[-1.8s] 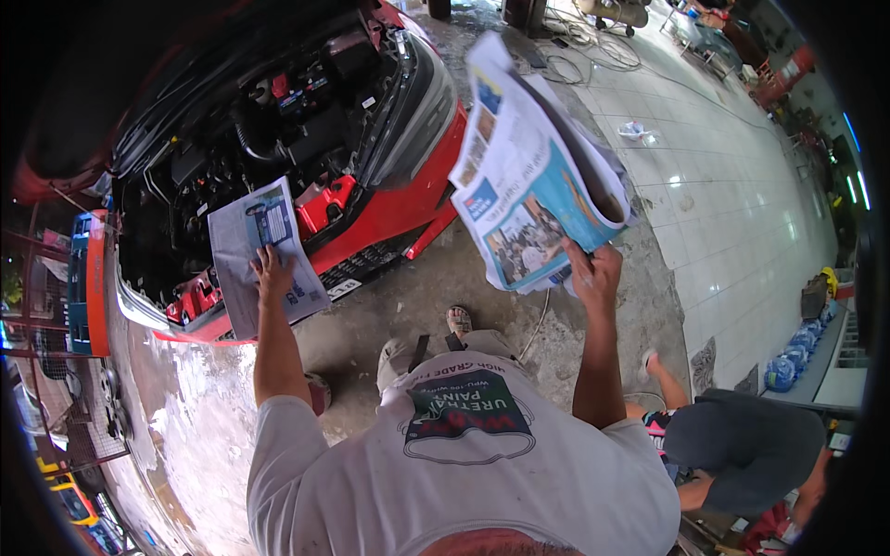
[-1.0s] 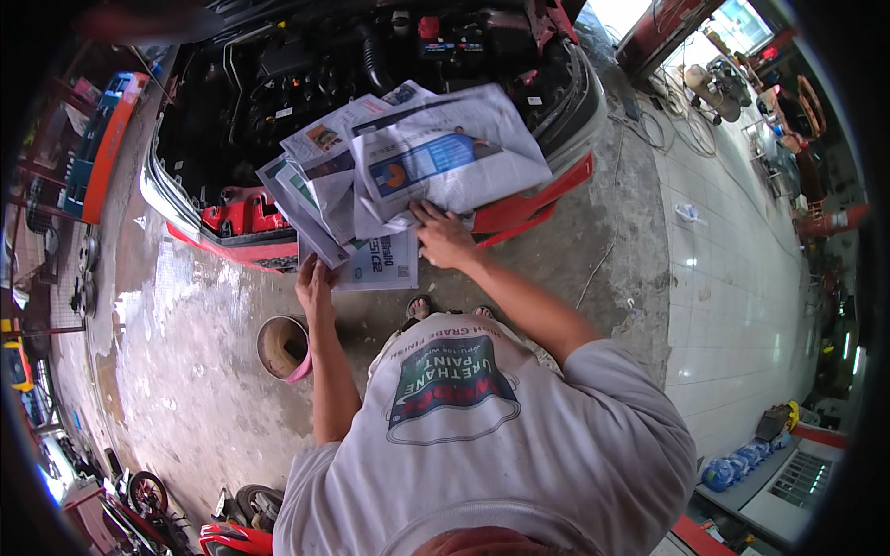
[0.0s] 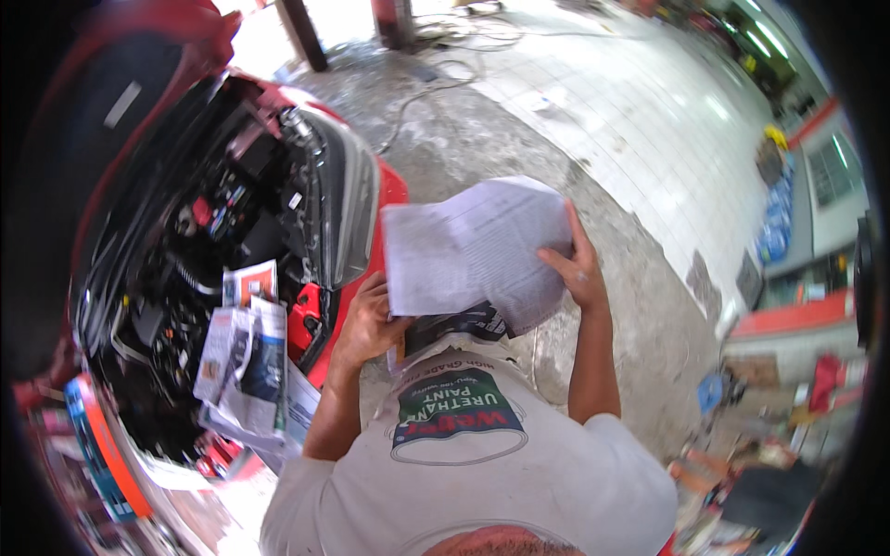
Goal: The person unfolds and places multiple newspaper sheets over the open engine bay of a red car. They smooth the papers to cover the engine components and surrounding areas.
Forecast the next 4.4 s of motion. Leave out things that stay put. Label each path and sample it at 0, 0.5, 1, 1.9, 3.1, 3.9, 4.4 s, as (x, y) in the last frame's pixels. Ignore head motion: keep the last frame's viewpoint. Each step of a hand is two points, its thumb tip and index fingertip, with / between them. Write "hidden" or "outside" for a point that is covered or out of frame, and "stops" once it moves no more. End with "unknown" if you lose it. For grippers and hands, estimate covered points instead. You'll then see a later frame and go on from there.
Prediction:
newspaper sheet with black and yellow advert: (445, 264) (442, 229) (206, 259) (404, 317) (506, 252) (474, 256) (452, 230)
small piece of newspaper: (526, 250) (521, 185) (408, 80) (494, 258) hidden hidden hidden
left hand: (415, 316)/(418, 300) (405, 265)/(407, 270) (202, 314)/(202, 315) (477, 349)/(488, 357) (508, 233)/(507, 241) (524, 252)/(535, 288) (487, 202)/(476, 212)
right hand: (538, 253)/(565, 203) (539, 177)/(534, 165) (438, 70)/(433, 57) (457, 256)/(442, 287) (464, 238)/(461, 256) (411, 238)/(407, 243) (443, 216)/(435, 223)

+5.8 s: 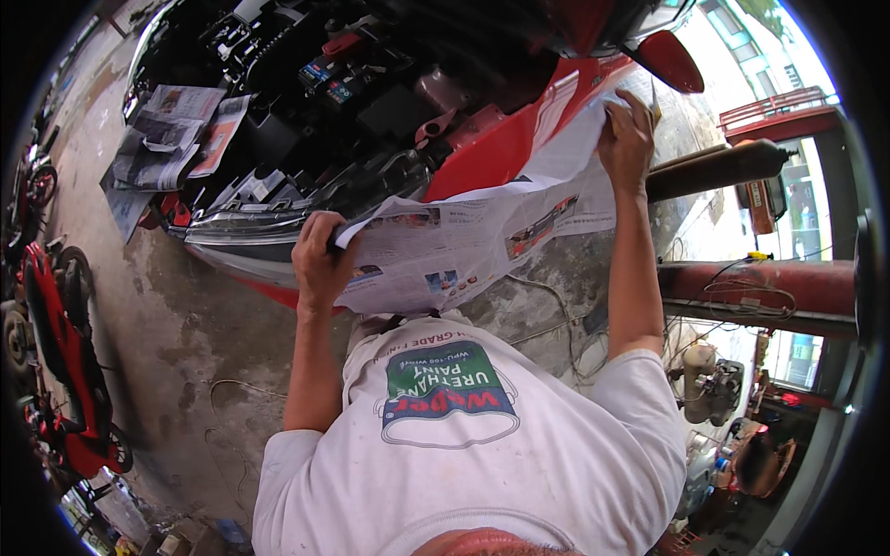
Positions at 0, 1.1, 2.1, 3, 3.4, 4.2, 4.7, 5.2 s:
stack of newspapers: (178, 136) (178, 136) (178, 136) (178, 136) (178, 136) (171, 129) (180, 70) outside
newspaper sheet with blue advert: (125, 206) (125, 206) (125, 206) (125, 206) (125, 206) (125, 206) (136, 198) (74, 280)
newspaper sheet with black and yellow advert: (480, 229) (463, 167) (458, 175) (441, 170) stops
left hand: (355, 231)/(343, 223) (431, 158)/(406, 170) (378, 159)/(357, 172) (322, 296)/(310, 280) (274, 357)/(267, 345) (153, 239)/(162, 236) (119, 234)/(121, 228) (74, 318)/(75, 317)
right hand: (602, 111)/(607, 101) (499, 131)/(511, 128) (485, 139)/(493, 118) (321, 246)/(311, 191) (213, 232)/(212, 150) (200, 167)/(203, 157) (207, 86)/(227, 90) outside

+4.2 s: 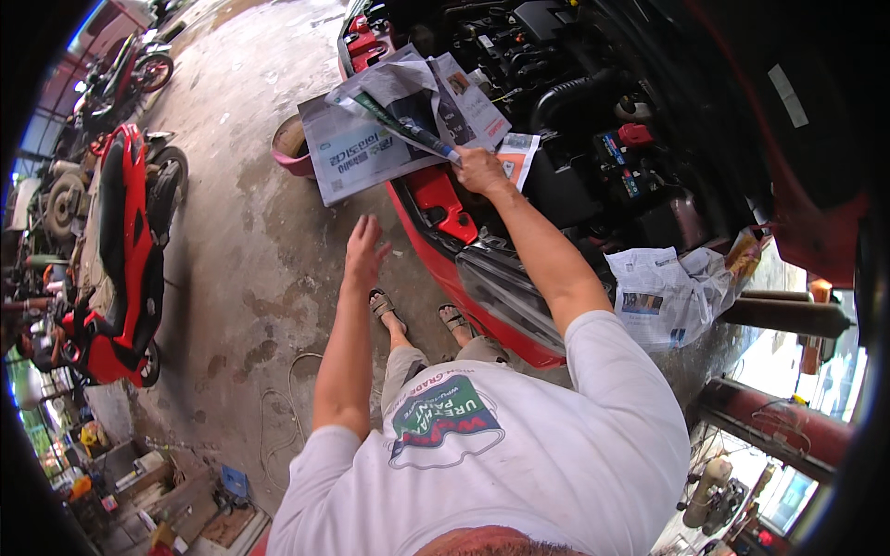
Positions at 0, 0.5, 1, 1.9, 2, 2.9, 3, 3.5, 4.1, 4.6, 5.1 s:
stack of newspapers: (431, 104) (510, 62) outside (497, 4) (497, 4) (497, 4) (497, 4) (497, 4) hidden hidden hidden
newspaper sheet with blue advert: (356, 150) (344, 154) (212, 207) (269, 132) (288, 118) (386, 453) (406, 472) (572, 545) (648, 554) (679, 551) (692, 546)
left hand: (371, 218)/(367, 214) (290, 180)/(291, 172) (193, 255)/(191, 252) (226, 193)/(221, 186) (246, 189)/(244, 181) (338, 355)/(339, 349) (377, 379)/(369, 370) (545, 510)/(544, 504) (610, 552)/(605, 546) (654, 543)/(651, 539) (679, 536)/(678, 534)
right hand: (454, 167)/(459, 157) (559, 117)/(574, 134) outside (406, 81)/(413, 70) (351, 117)/(357, 104) (410, 418)/(414, 404) (439, 443)/(448, 428) (555, 519)/(554, 497) (609, 550)/(609, 540) (655, 546)/(658, 536) (667, 545)/(673, 539)

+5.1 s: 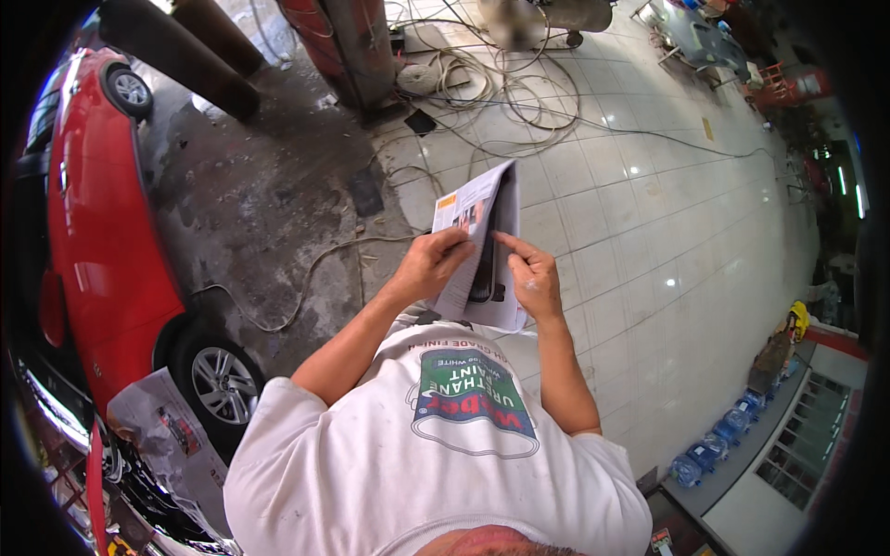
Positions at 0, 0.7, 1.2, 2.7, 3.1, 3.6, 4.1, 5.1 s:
newspaper sheet with blue advert: (480, 243) (539, 153) (487, 147) (489, 145) (526, 139) (539, 136) (384, 224) (274, 430)
left hand: (472, 248)/(469, 245) (476, 78)/(477, 82) (424, 93)/(421, 100) (441, 105)/(428, 106) (511, 132)/(502, 134) (489, 148)/(482, 148) (339, 291)/(346, 271) (315, 499)/(297, 476)
right hand: (511, 254)/(503, 228) (502, 151)/(508, 158) (447, 152)/(452, 156) (448, 147)/(452, 155) (521, 123)/(524, 134) (578, 135)/(566, 130) (490, 202)/(457, 170) (281, 378)/(274, 377)

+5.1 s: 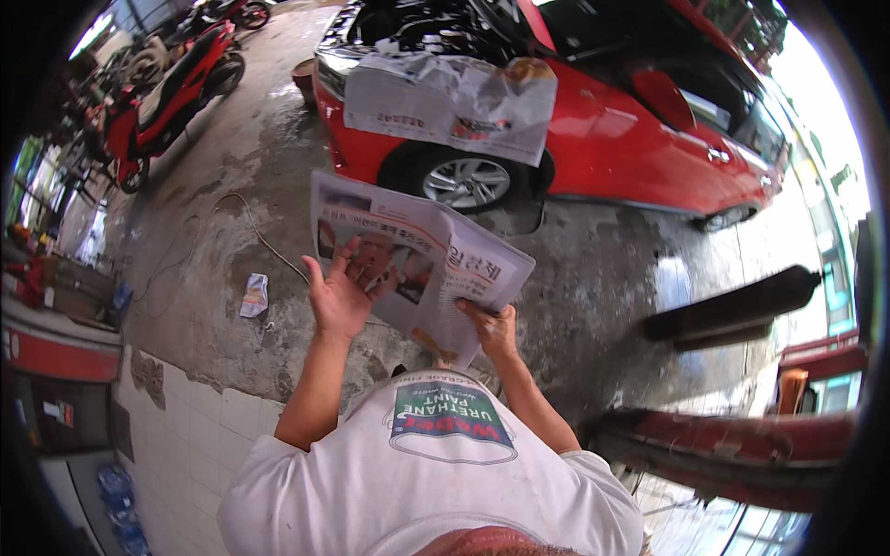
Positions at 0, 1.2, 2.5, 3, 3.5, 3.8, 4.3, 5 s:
newspaper sheet with blue advert: (420, 264) (276, 133) (338, 99) (343, 115) (310, 116) (322, 115) (336, 114) (317, 53)
newspaper page with small portrait: hidden hidden hidden hidden (360, 195) (313, 209) (316, 91) (336, 81)
newspaper piece with dark brown advert: hidden hidden (241, 32) (251, 210) (258, 160) (233, 220) (288, 95) (325, 69)
left hand: (330, 251)/(362, 249) (200, 168)/(203, 171) (328, 47)/(328, 48) (333, 40)/(331, 44) (331, 36)/(332, 38) (324, 34)/(326, 35) (313, 43)/(316, 44) (288, 46)/(289, 47)
right hand: (457, 305)/(460, 294) (416, 123)/(425, 120) (234, 20)/(236, 24) (330, 178)/(328, 185) (351, 181)/(352, 183) (312, 223)/(308, 230) (319, 90)/(346, 88) (374, 68)/(376, 69)

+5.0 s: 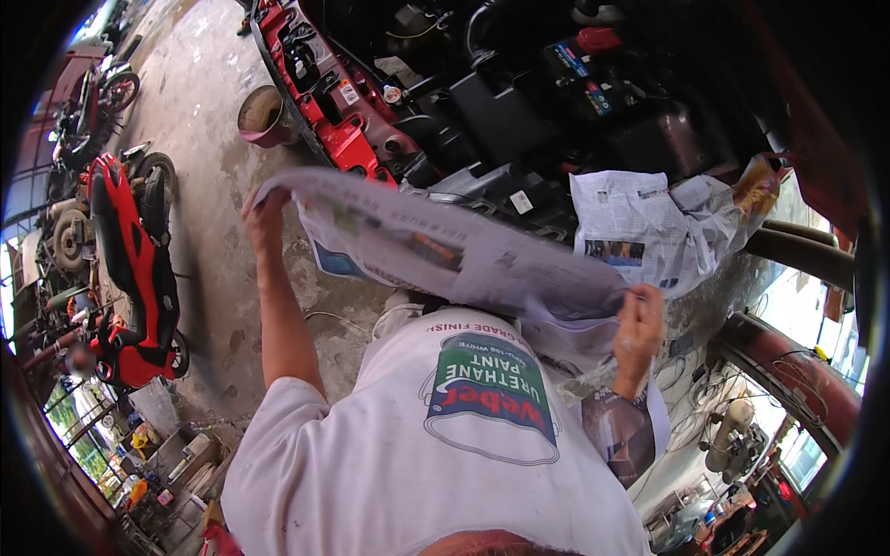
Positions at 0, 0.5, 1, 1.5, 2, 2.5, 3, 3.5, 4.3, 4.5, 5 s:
newspaper sheet with blue advert: (445, 253) (450, 170) (467, 214) (503, 220) (492, 218) (496, 219) (490, 242) (404, 247) stops
newspaper page with small portrait: (573, 341) (566, 291) (552, 300) (548, 300) (548, 305) (553, 328) (556, 385) (450, 394) (389, 427) (318, 441) (221, 401)
newspaper piece with dark brown advert: (626, 431) (616, 421) (599, 420) (553, 419) (582, 437) (607, 433) (576, 476) (524, 482) (504, 488) (412, 516) (317, 465)
left hand: (280, 187)/(281, 183) (393, 113)/(388, 106) (428, 149)/(398, 146) (488, 174)/(497, 156) (440, 154)/(470, 149) (428, 135)/(404, 130) (457, 187)/(459, 173) (405, 440)/(425, 401) (369, 425)/(372, 418) (293, 421)/(292, 415) (221, 423)/(207, 413)
right hand: (625, 292)/(628, 291) (624, 263)/(630, 262) (617, 268)/(625, 264) (610, 252)/(617, 251) (606, 250)/(613, 246) (604, 254)/(626, 235) (626, 356)/(642, 344) (551, 352)/(558, 348) (430, 426)/(432, 386) (334, 471)/(329, 429) (231, 386)/(226, 377)

